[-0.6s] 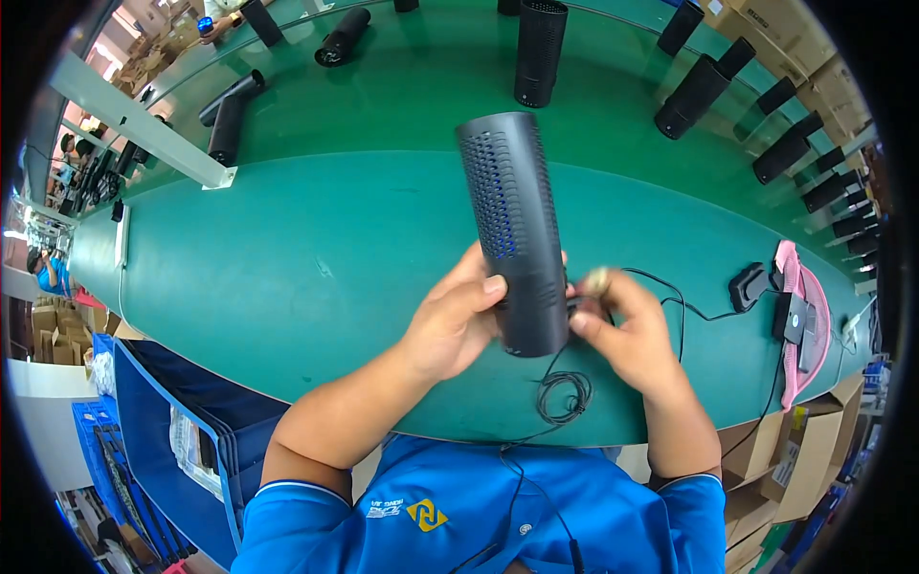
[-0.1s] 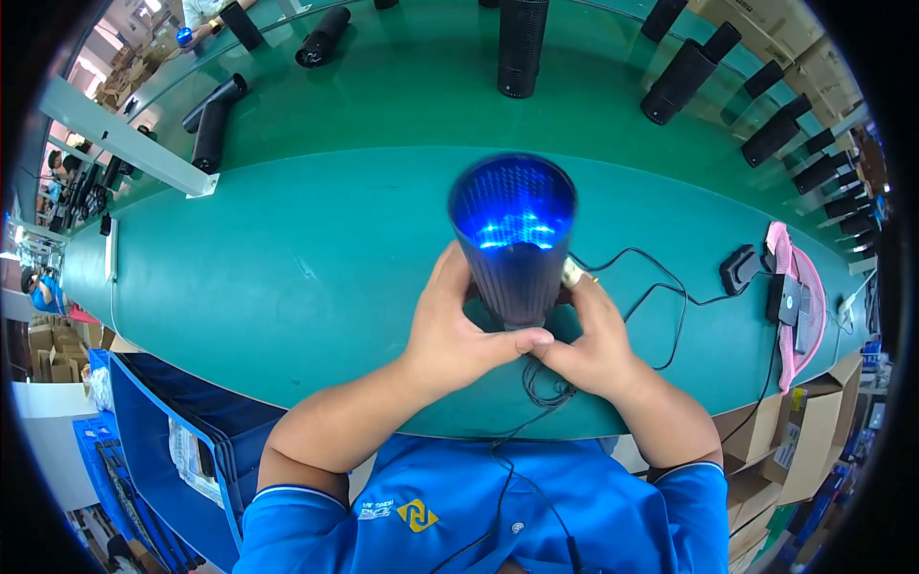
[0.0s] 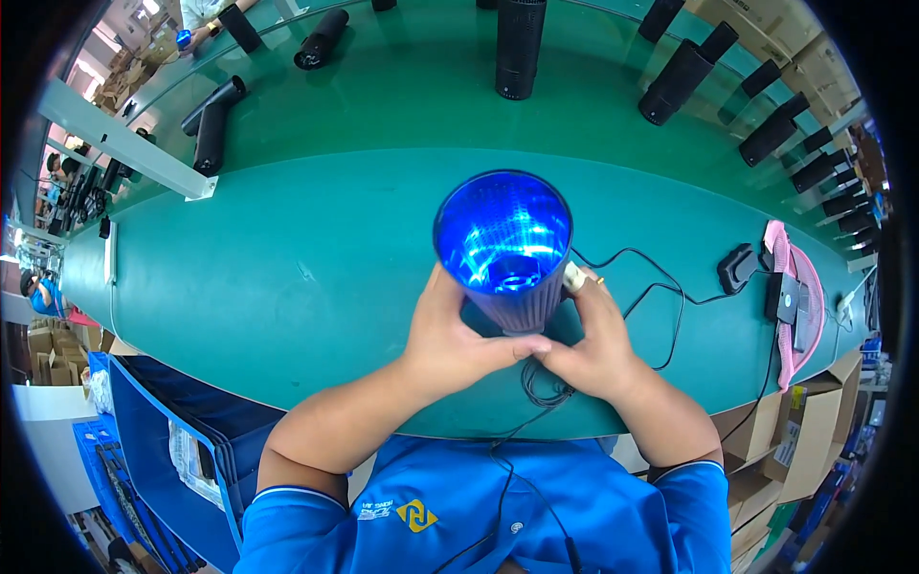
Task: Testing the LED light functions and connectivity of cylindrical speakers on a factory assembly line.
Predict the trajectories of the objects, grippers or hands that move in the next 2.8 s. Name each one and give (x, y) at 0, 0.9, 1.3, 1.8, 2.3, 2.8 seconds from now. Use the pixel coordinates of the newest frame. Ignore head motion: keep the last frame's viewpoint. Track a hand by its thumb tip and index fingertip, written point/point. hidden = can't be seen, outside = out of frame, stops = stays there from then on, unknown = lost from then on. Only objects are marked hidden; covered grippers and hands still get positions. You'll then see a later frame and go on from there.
black perforated cylindrical LED speaker: (507, 255) (566, 386) (568, 389) (563, 395) (481, 387) (561, 410)
black power cable with plug: (656, 265) (640, 250) (639, 249) (639, 252) (622, 258) (634, 257)
left hand: (528, 338)/(507, 255) (538, 347)/(559, 298) (538, 345)/(559, 304) (540, 350)/(559, 312) (524, 343)/(512, 299) (540, 363)/(550, 320)
right hand: (531, 337)/(539, 258) (531, 330)/(549, 288) (531, 330)/(550, 291) (532, 329)/(553, 287) (551, 334)/(539, 293) (542, 334)/(530, 310)

